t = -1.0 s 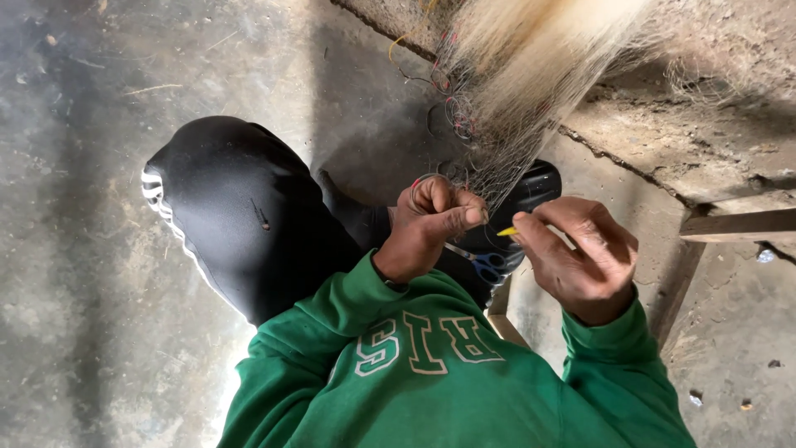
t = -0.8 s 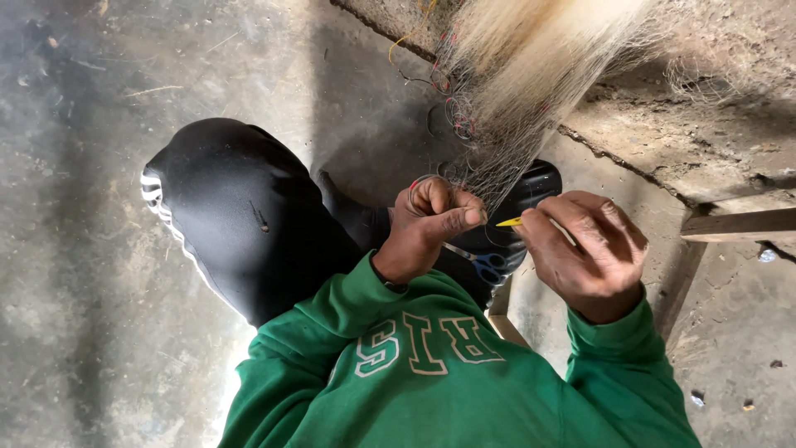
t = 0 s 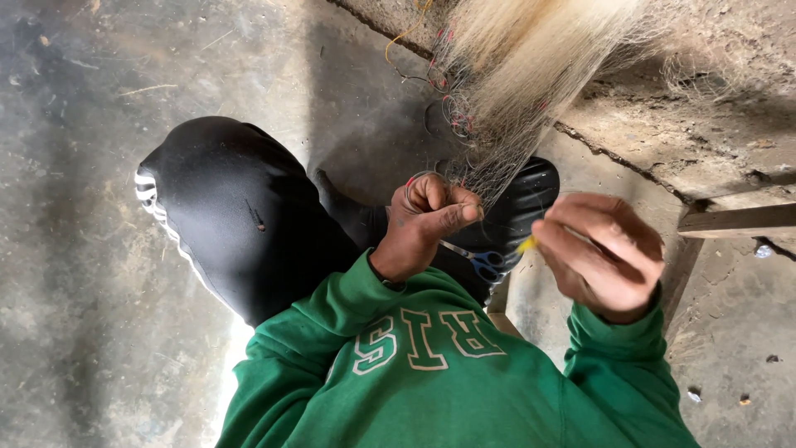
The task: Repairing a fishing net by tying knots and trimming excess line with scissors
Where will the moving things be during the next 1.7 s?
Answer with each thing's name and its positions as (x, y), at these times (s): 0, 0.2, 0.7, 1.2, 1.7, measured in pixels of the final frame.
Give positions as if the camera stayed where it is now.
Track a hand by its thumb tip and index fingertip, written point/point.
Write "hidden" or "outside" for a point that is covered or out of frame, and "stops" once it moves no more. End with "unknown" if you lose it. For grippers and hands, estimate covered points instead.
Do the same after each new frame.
yellow netting needle: (535, 239) (533, 227) (537, 201) (526, 279) (517, 273)
left hand: (475, 211)/(427, 216) (475, 213)/(427, 217) (476, 216)/(427, 220) (479, 216)/(442, 219) (479, 215)/(443, 221)
right hand: (535, 236)/(537, 230) (539, 219)/(542, 219) (546, 205)/(537, 198) (519, 303)/(516, 301) (509, 272)/(494, 252)

